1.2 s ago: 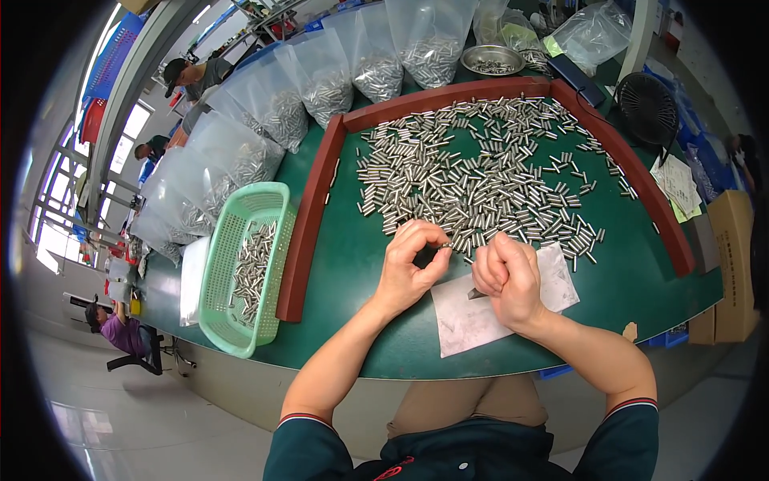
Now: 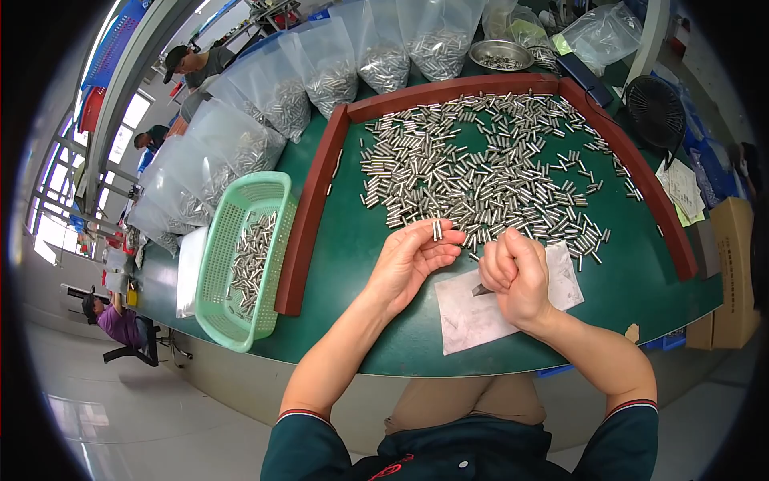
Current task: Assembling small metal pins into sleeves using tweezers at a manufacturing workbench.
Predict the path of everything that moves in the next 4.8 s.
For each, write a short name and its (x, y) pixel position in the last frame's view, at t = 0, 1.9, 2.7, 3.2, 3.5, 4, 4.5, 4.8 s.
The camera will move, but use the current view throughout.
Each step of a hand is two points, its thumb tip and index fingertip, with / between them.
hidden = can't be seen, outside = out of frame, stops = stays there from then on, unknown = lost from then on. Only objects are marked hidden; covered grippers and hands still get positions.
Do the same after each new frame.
handful of small metal sleeves: (437, 230) hidden hidden hidden hidden (422, 277) (406, 259) (397, 248)
small metal sleeve: hidden hidden hidden hidden (459, 300) (458, 280) (447, 257) hidden
left hand: (425, 221)/(444, 227) (457, 305)/(449, 299) unknown
right hand: (510, 229)/(513, 276) (506, 228)/(511, 274) (506, 240)/(508, 287) (506, 238)/(509, 286) (499, 247)/(501, 294) (499, 242)/(505, 285) stops

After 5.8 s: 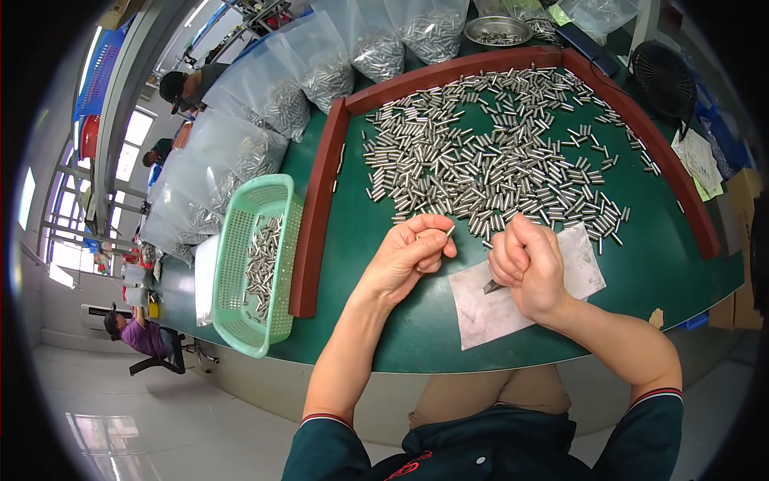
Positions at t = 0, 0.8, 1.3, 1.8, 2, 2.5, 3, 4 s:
small metal sleeve: (449, 231) (470, 272) (475, 288) (475, 287) (475, 287) (471, 277) (466, 267) hidden
left hand: (437, 233)/(442, 231) (464, 279)/(457, 275) (464, 295)/(455, 288) stops

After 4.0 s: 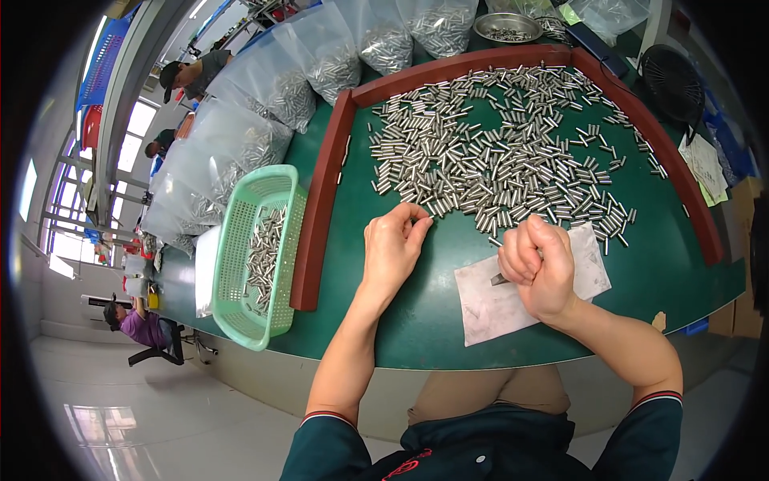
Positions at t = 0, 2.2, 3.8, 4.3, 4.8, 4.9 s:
small metal sleeve: hidden hidden hidden (405, 209) (433, 224) (440, 227)
left hand: (423, 222)/(417, 223) (410, 222)/(397, 223) (436, 229)/(447, 228) (399, 215)/(392, 214) (427, 226)/(432, 226) (433, 229)/(441, 226)

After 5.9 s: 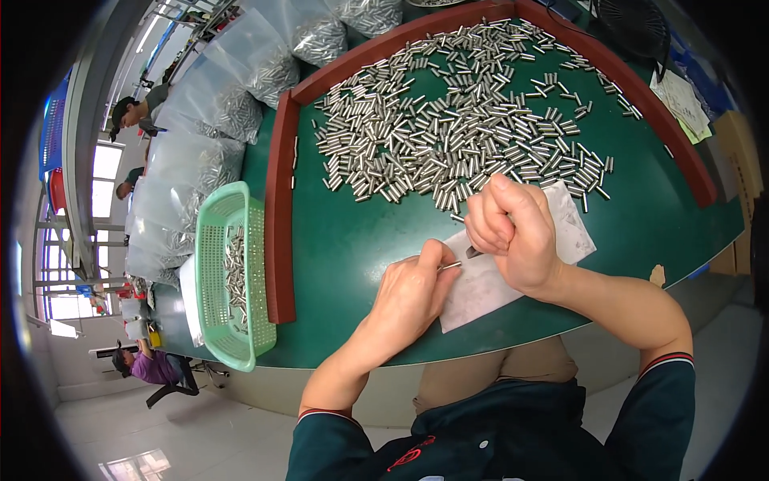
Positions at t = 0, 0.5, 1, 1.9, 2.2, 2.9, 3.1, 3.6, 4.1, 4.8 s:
dark metal tweezers: (472, 251) (468, 262) (466, 263) stops
handful of small metal sleeves: hidden hidden hidden hidden (377, 234) (380, 234) (380, 233) (382, 233) (390, 250) hidden
small metal sleeve: (451, 266) (454, 265) (448, 259) (434, 247) hidden hidden hidden hidden hidden hidden
small metal sleeve: hidden hidden hidden hidden hidden hidden (389, 214) (411, 223) (398, 229) hidden

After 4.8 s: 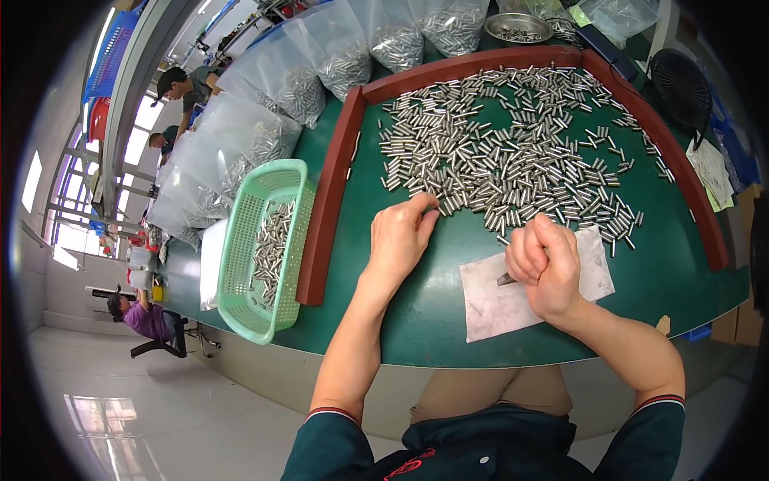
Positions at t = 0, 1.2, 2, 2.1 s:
small metal sleeve: hidden (446, 226) (494, 283) (494, 283)
left hand: (431, 215)/(428, 206) (440, 224)/(450, 223) (484, 289)/(474, 283) (485, 289)/(474, 283)

